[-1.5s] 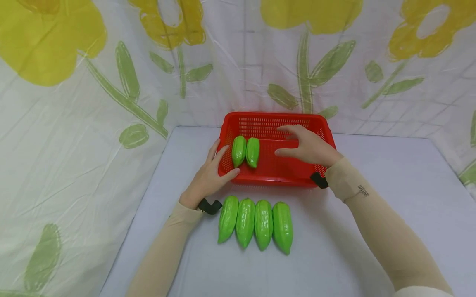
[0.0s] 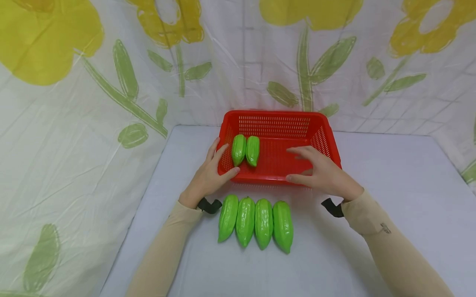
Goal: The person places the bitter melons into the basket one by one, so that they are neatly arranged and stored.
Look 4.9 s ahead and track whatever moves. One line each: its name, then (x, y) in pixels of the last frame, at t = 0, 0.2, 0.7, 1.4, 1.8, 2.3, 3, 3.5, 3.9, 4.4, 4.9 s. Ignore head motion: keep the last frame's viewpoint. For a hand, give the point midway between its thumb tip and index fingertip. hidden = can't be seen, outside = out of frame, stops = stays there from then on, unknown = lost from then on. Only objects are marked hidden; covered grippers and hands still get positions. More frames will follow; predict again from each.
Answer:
right hand: (284, 164) (285, 167) (284, 182) (287, 193) (285, 201) (279, 210) (274, 218) stops

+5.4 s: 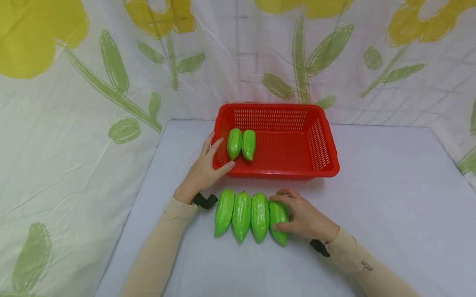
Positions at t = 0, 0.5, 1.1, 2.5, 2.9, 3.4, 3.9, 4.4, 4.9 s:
green bitter melon: (279, 220) (279, 220) (280, 218) (290, 194) (290, 175) (291, 156) (287, 143) (281, 139) (269, 143)
right hand: (269, 214) (269, 214) (272, 211) (282, 185) (283, 166) (282, 148) (278, 135) (271, 132) (259, 137)

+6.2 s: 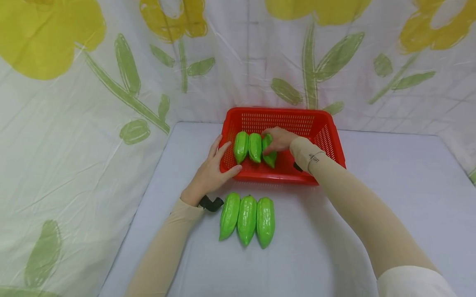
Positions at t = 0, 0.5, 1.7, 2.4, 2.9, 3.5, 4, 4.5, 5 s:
right hand: (260, 144) (260, 142) (260, 139) (259, 136) (260, 134) (259, 138) (266, 144) (270, 163) (269, 185)

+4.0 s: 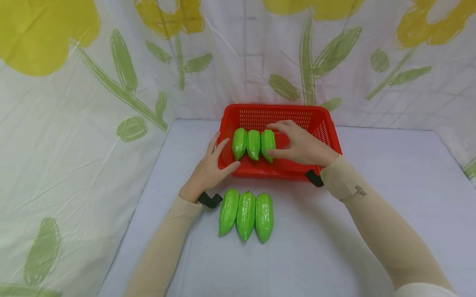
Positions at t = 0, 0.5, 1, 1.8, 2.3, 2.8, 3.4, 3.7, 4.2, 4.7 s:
right hand: (264, 141) (268, 160) (267, 181) (262, 207) (258, 209) (255, 213) stops

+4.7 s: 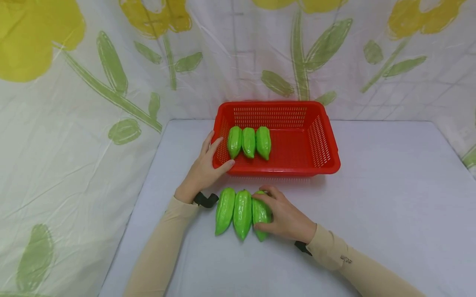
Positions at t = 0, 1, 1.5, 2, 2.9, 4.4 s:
green bitter melon: (261, 215) (264, 212) (269, 207) (269, 201) (270, 166) (266, 127)
right hand: (250, 212) (253, 209) (258, 206) (259, 199) (260, 161) (256, 121)

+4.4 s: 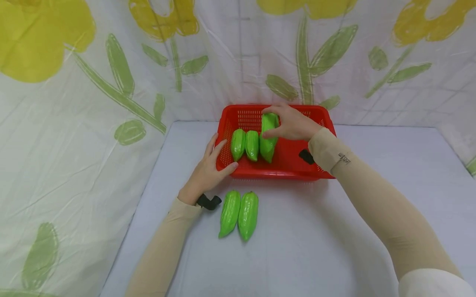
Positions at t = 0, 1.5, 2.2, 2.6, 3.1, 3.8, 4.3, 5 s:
green bitter melon: (270, 130) (281, 138) (281, 145) stops
right hand: (260, 124) (272, 134) (271, 141) (271, 142) (271, 140) (270, 134) (267, 128) (263, 129)

